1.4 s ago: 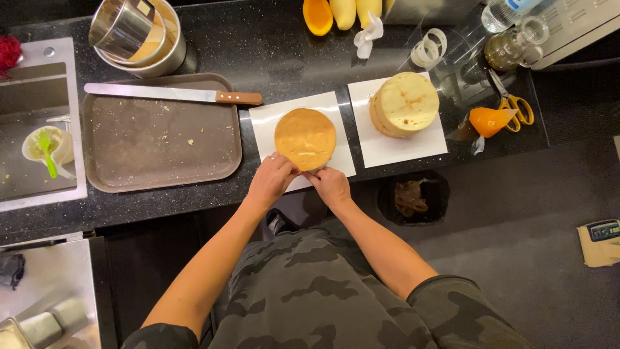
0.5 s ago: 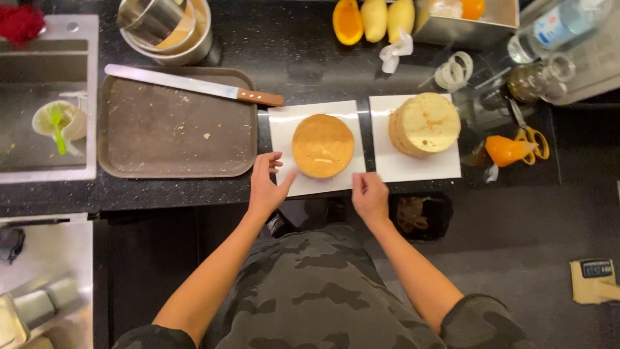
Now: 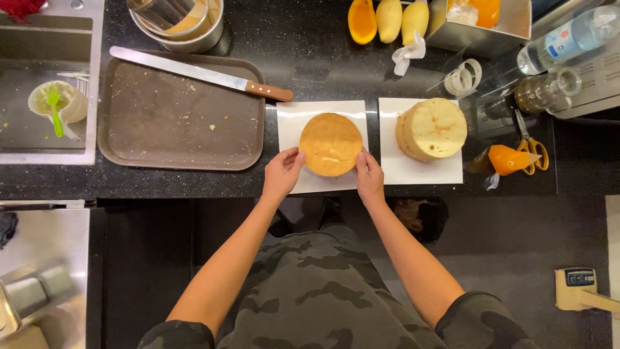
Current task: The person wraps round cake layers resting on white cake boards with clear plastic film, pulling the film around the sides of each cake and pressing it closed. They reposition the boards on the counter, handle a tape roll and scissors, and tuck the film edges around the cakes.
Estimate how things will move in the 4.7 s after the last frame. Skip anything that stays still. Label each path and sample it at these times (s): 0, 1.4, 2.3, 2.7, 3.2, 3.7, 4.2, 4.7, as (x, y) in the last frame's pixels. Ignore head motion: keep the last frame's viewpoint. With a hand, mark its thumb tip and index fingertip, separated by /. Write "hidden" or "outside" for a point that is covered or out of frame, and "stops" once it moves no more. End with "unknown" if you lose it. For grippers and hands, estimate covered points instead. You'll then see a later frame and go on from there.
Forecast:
golden-topped round cake in clear film collar: (330, 144) (316, 144) (316, 145) (325, 149) stops
left hand: (303, 154)/(296, 148) (284, 160)/(292, 166) (295, 146)/(290, 133) (315, 152)/(305, 123) (302, 145)/(295, 117) (295, 148)/(290, 137) (298, 149)/(293, 134) (302, 173)/(299, 142)
right hand: (359, 154)/(358, 145) (305, 157)/(318, 115) (315, 161)/(338, 120) (337, 152)/(358, 122) (371, 147)/(375, 126) (359, 149)/(356, 141) (370, 153)/(362, 148) (367, 166)/(364, 162)

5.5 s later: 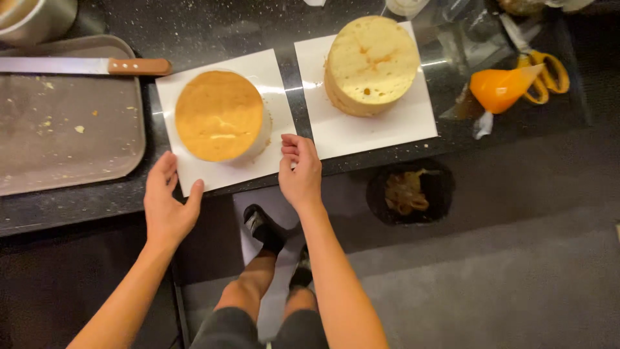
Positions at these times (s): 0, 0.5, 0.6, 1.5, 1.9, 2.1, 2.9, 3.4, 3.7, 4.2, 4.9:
golden-topped round cake in clear film collar: (221, 117) (221, 117) (221, 117) (242, 120) (235, 117) (226, 117) (248, 133) (251, 130) (248, 122) (249, 118) (249, 116)
white square cake board: (229, 122) (229, 122) (229, 122) (244, 127) (240, 123) (231, 123) (242, 130) stops
left hand: (203, 183)/(172, 153) (191, 171)/(167, 155) (191, 171)/(166, 154) (168, 136)/(189, 118) (151, 127)/(179, 112) (156, 117)/(183, 103) (211, 117)/(225, 97) (206, 131)/(200, 105) (209, 142)/(195, 115) (211, 145)/(199, 114) (256, 166)/(246, 166)
right hand: (288, 154)/(284, 137) (282, 157)/(281, 142) (280, 155)/(279, 138) (322, 140)/(321, 124) (328, 158)/(330, 133) (305, 157)/(318, 133) (306, 138)/(306, 114) (297, 131)/(294, 107) (298, 125)/(296, 100) (299, 117)/(297, 93) (283, 131)/(299, 97)

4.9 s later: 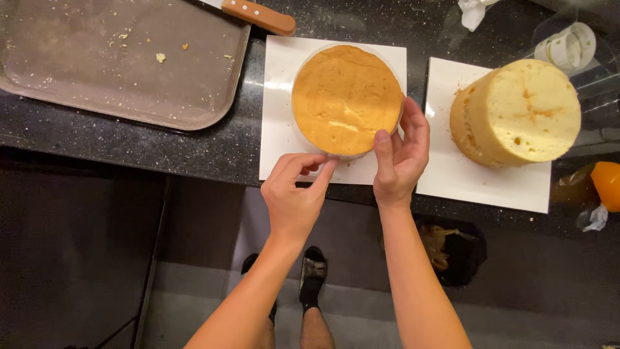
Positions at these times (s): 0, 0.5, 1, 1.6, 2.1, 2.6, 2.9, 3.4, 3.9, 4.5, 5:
golden-topped round cake in clear film collar: (347, 101) (347, 101) (347, 102) (345, 103) (344, 103) (349, 79) (350, 64) (346, 61) (348, 62) (347, 62) (293, 15)
white square cake board: (333, 111) (333, 111) (333, 111) (333, 111) (333, 111) (335, 90) (334, 78) stops
left hand: (328, 162)/(317, 158) (329, 161)/(320, 161) (329, 162)/(322, 159) (324, 160)/(319, 160) (324, 161)/(319, 161) (333, 137)/(322, 134) (327, 121)/(320, 120) (331, 124)/(324, 122) (331, 122)/(327, 125) (323, 128)/(315, 129) (291, 128)/(286, 132)
right hand: (381, 132)/(407, 100) (375, 134)/(404, 100) (371, 137)/(401, 101) (367, 140)/(399, 103) (367, 140)/(399, 104) (378, 110)/(400, 78) (377, 96)/(397, 66) (377, 97)/(397, 66) (377, 100)/(397, 69) (377, 100)/(396, 70) (402, 108)/(417, 76)

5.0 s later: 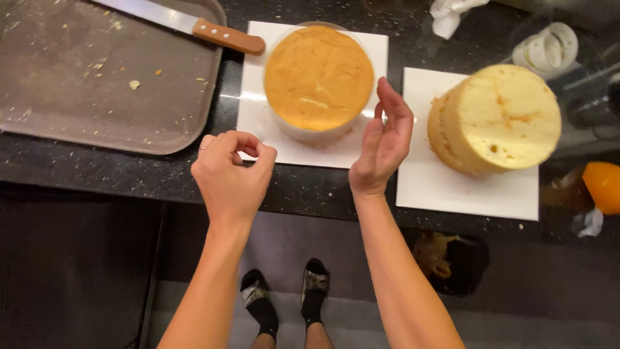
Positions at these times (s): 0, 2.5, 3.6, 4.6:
white printed ribbon strip: (554, 47) (554, 47) (554, 47) outside
left hand: (263, 147)/(258, 153) (251, 201)/(249, 135) outside outside
right hand: (372, 124)/(387, 92) (282, 254)/(279, 240) (360, 12)/outside unknown

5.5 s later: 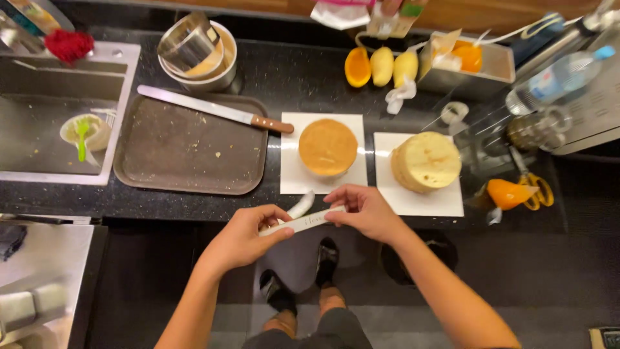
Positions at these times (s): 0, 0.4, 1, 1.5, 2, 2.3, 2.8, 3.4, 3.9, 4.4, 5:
white printed ribbon strip: (302, 221) (295, 206) (304, 186) (313, 184) (298, 163) (296, 161) (295, 160) (293, 155) (288, 148) (285, 144) (286, 125)
left hand: (291, 232)/(287, 223) (295, 210)/(291, 209) (298, 190)/(295, 190) (306, 188)/(301, 180) (290, 162)/(285, 167) (287, 160)/(282, 164) (287, 159)/(282, 163) (287, 153)/(281, 156) (284, 144)/(275, 144) (283, 136)/(274, 136) (292, 169)/(286, 161)
right hand: (330, 221)/(325, 205) (325, 202)/(325, 192) (330, 180)/(332, 178) (338, 177)/(340, 175) (327, 169)/(331, 168) (325, 167)/(329, 168) (327, 166)/(330, 168) (327, 164)/(332, 171) (323, 158)/(331, 158) (296, 147)/(294, 149) (301, 138)/(302, 140)

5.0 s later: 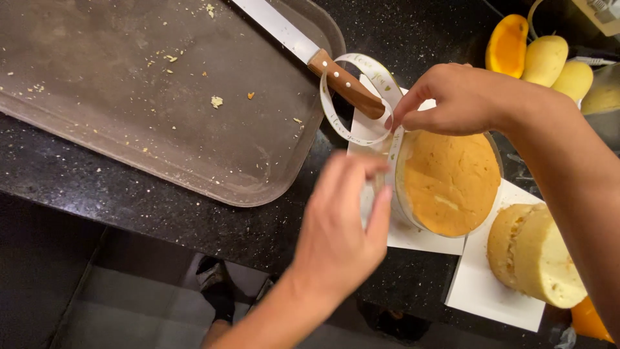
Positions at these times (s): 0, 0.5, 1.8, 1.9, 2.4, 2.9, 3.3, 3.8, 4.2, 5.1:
golden-topped round cake in clear film collar: (447, 179) (447, 179) (435, 169) (439, 168) (466, 181) stops
white printed ribbon strip: (386, 87) (424, 75) (470, 207) (475, 205) (452, 231) (437, 236) (423, 228) (417, 216) stops
left hand: (387, 191)/(380, 167) (403, 200)/(400, 162) (399, 138)/(393, 107) (392, 145)/(387, 110) (415, 272)/(418, 236) (414, 263)/(421, 245) (397, 236)/(396, 235) (400, 221)/(396, 223) (401, 221)/(398, 223) (402, 216)/(399, 216)
right hand: (400, 125)/(393, 128) (445, 99)/(420, 113) (464, 197)/(463, 197) (463, 207)/(462, 210) (446, 248)/(442, 252) (422, 251)/(422, 252) (428, 246)/(425, 242) (420, 234)/(420, 232) (419, 232)/(418, 230) (422, 219)/(422, 225)

